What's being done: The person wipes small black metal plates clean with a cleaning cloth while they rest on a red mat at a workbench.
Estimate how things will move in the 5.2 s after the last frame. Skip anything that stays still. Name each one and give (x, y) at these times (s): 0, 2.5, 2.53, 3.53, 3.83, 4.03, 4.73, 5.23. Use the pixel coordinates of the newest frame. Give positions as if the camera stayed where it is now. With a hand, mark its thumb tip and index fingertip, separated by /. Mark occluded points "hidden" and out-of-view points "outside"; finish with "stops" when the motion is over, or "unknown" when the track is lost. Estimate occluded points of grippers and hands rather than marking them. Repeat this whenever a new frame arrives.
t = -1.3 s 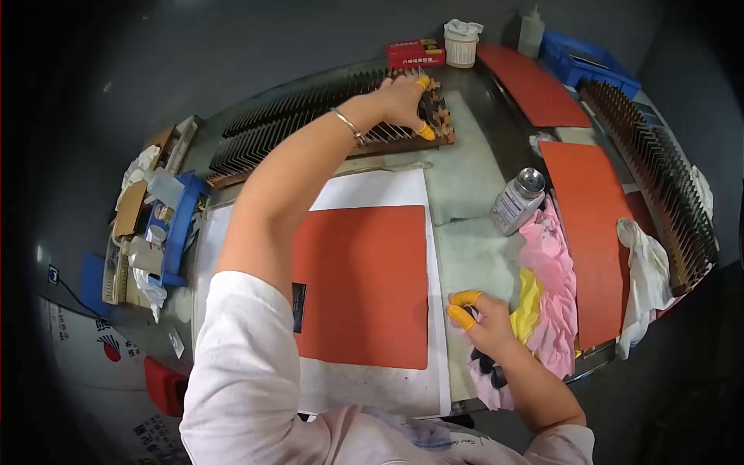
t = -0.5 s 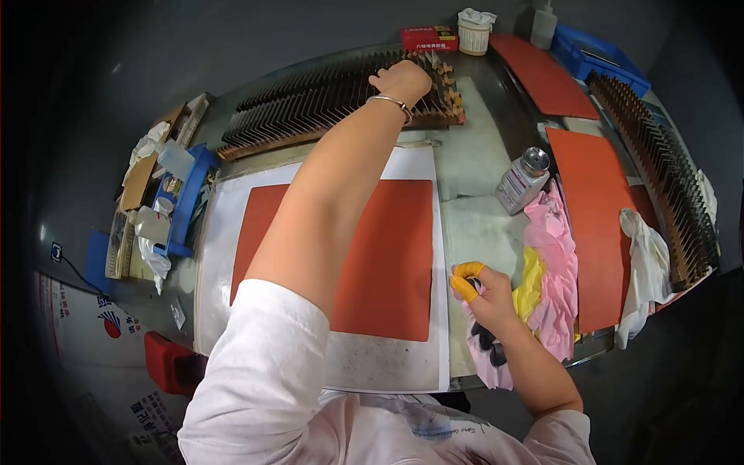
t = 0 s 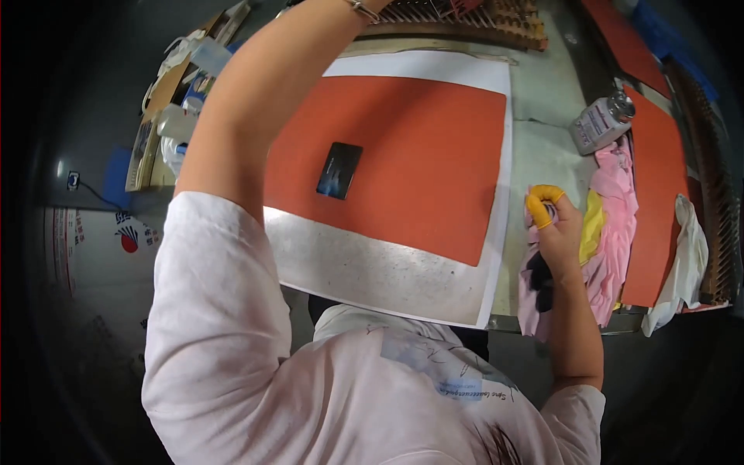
pale pink stained cleaning cloth: (536, 267) (556, 266) (553, 265) (541, 267) (547, 260) (540, 259) (536, 258) (536, 264)
small black metal plate: (338, 170) (248, 90) (245, 80) (266, 32) hidden hidden hidden hidden
small black metal plate: hidden (415, 187) (415, 187) (415, 187) (415, 187) (411, 175) (390, 180) (402, 189)
small black metal plate: hidden (455, 215) (455, 215) (455, 215) (455, 215) (455, 215) (456, 209) (434, 191)
left hand: outside (264, 104)/(244, 70) (261, 93)/(243, 63) (265, 44)/(271, 17) (392, 197)/(401, 122) (442, 240)/(442, 162) (454, 242)/(434, 166) (405, 210)/(412, 133)
right hand: (528, 202)/(528, 197) (562, 192)/(563, 189) (563, 195)/(564, 192) (551, 199)/(553, 196) (557, 189)/(559, 184) (552, 184)/(552, 179) (544, 181)/(542, 178) (545, 187)/(544, 184)

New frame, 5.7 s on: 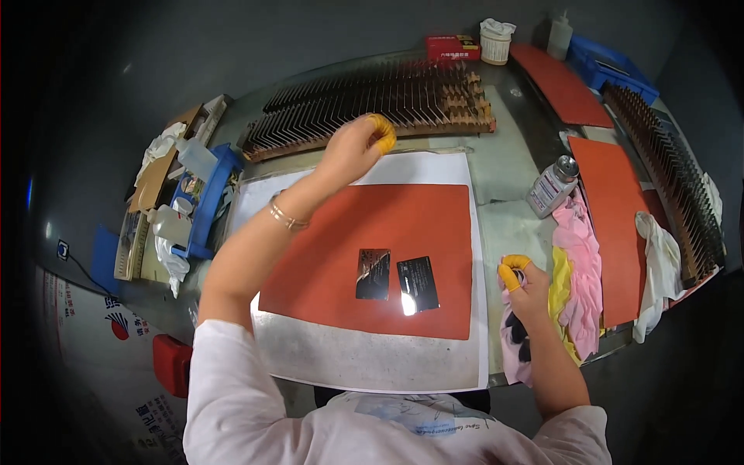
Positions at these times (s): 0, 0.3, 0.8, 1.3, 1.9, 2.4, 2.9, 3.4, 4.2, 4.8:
small black metal plate: (373, 274) (373, 274) (373, 274) (373, 274) (373, 274) (373, 274) (373, 274) (368, 272) (358, 273) (358, 273)
small black metal plate: (417, 284) (417, 284) (417, 284) (417, 284) (417, 284) (417, 284) (417, 280) (410, 263) stops
small black metal plate: hidden hidden hidden (349, 165) (316, 279) (293, 268) (291, 262) stops
small black metal plate: hidden hidden hidden (346, 164) (319, 266) (322, 273) stops
left hand: (392, 153)/(388, 139) (437, 98)/(425, 93) (440, 83)/(434, 84) (335, 153)/(332, 151) (319, 260)/(322, 255) (296, 250)/(298, 244) (406, 305)/(416, 248) (366, 301)/(368, 234) (422, 123)/(426, 97) (469, 244)/(435, 300)
right hand: (500, 268)/(500, 263) (503, 269)/(505, 264) (504, 262)/(503, 257) (515, 255)/(514, 250) (525, 257)/(526, 251) (526, 255)/(527, 248) (518, 256)/(517, 251) (509, 262)/(508, 257) (507, 267)/(506, 262) (510, 257)/(508, 254)

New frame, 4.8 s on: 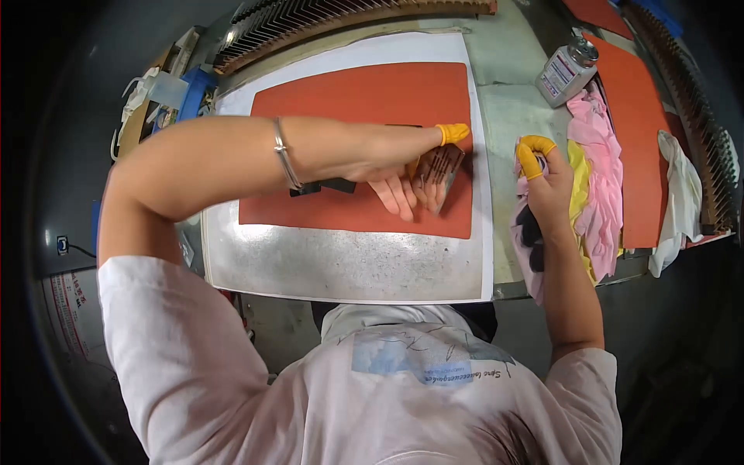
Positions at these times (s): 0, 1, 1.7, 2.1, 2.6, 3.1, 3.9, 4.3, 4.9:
pale pink stained cleaning cloth: (528, 223) (576, 200) (636, 101) (425, 160) (348, 164) (330, 138) (345, 125) (344, 149) (344, 199)
left hand: (469, 122)/(430, 194) (439, 206)/(441, 131) (278, 200)/(251, 143) (280, 196)/(262, 141) (253, 172)/(246, 149) (253, 175)/(248, 154) (251, 177)/(247, 155) (248, 176)/(247, 153) (274, 186)/(248, 141)
right hand: (521, 149)/(518, 145) (584, 122)/(572, 122) (607, 44)/(607, 37) (378, 108)/(386, 99) (293, 172)/(294, 165) (284, 157)/(283, 151) (304, 160)/(299, 159) (304, 148)/(302, 144) (324, 177)/(328, 170)

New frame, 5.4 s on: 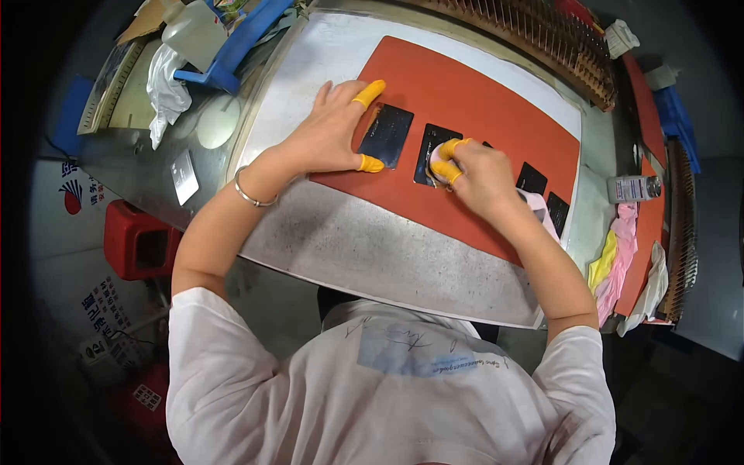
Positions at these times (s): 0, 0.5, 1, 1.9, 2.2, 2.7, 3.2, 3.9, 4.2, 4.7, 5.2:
pale pink stained cleaning cloth: (535, 207) (531, 167) (445, 120) (524, 163) (512, 222) (648, 261) (656, 217) (521, 248) (529, 223) (538, 233) (554, 209)
small black metal plate: (487, 151) (487, 151) (487, 151) (487, 151) (487, 151) (481, 178) stops
left hand: (375, 161)/(381, 87) (342, 112)/(336, 85) (332, 105)/(333, 80) (332, 110)/(333, 83) (360, 128)/(356, 82) (455, 202)/(494, 145) (422, 192)/(449, 114) (337, 92)/(339, 70) (335, 96)/(343, 73) (327, 94)/(338, 71) (329, 95)/(337, 76)
right hand: (443, 165)/(448, 158) (439, 135)/(439, 128) (451, 138)/(448, 135) (444, 160)/(440, 152) (511, 238)/(515, 232) (659, 202)/(662, 204) (654, 181)/(656, 178) (481, 167)/(483, 163) (487, 147)/(488, 140) (488, 175)/(488, 171) (493, 193)/(497, 187)

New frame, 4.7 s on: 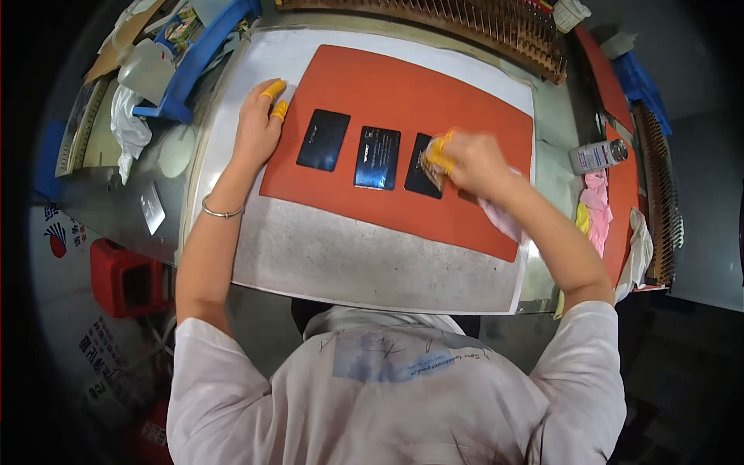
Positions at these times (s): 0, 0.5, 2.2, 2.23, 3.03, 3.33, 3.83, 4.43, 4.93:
pale pink stained cleaning cloth: (498, 214) (511, 187) (531, 215) (521, 224) (513, 224) (531, 210) (542, 218) (531, 218) (482, 215)
left hand: (272, 110)/(280, 86) (274, 110)/(279, 90) (355, 100)/(346, 60) (326, 88)/(316, 57) (274, 107)/(274, 88) (272, 102)/(271, 85) (262, 103)/(264, 85) (269, 108)/(271, 87) (276, 108)/(278, 88)
right hand: (437, 163)/(436, 159) (446, 181)/(448, 174) (529, 174)/(532, 167) (503, 183)/(507, 175) (476, 171)/(471, 165) (487, 162)/(481, 157) (490, 177)/(490, 175) (486, 170)/(485, 165) (478, 232)/(481, 221)

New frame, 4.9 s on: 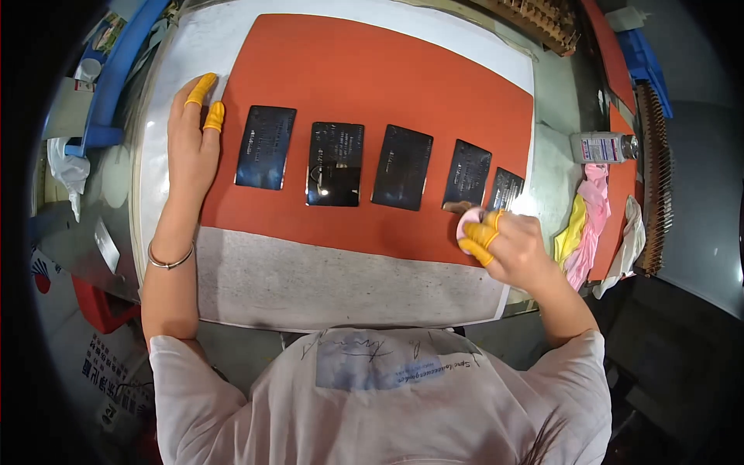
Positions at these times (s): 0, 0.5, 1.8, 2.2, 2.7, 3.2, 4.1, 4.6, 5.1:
pale pink stained cleaning cloth: (471, 223) (498, 208) (456, 180) (472, 198) (488, 171) (437, 190) (409, 168) (397, 251) (548, 320)
left hand: (212, 105)/(212, 79) (215, 105)/(216, 79) (226, 101)/(223, 74) (226, 104)/(223, 78) (224, 104)/(223, 77) (228, 102)/(230, 73) (225, 106)/(228, 75) (226, 101)/(227, 71) (453, 211)/(477, 125)
right hand: (465, 242)/(470, 231) (446, 133)/(442, 121) (371, 108)/(375, 102) (364, 194)/(375, 190) (378, 149)/(378, 142) (340, 120)/(341, 114) (298, 162)/(307, 150) (295, 262)/(287, 255) (544, 273)/(544, 268)

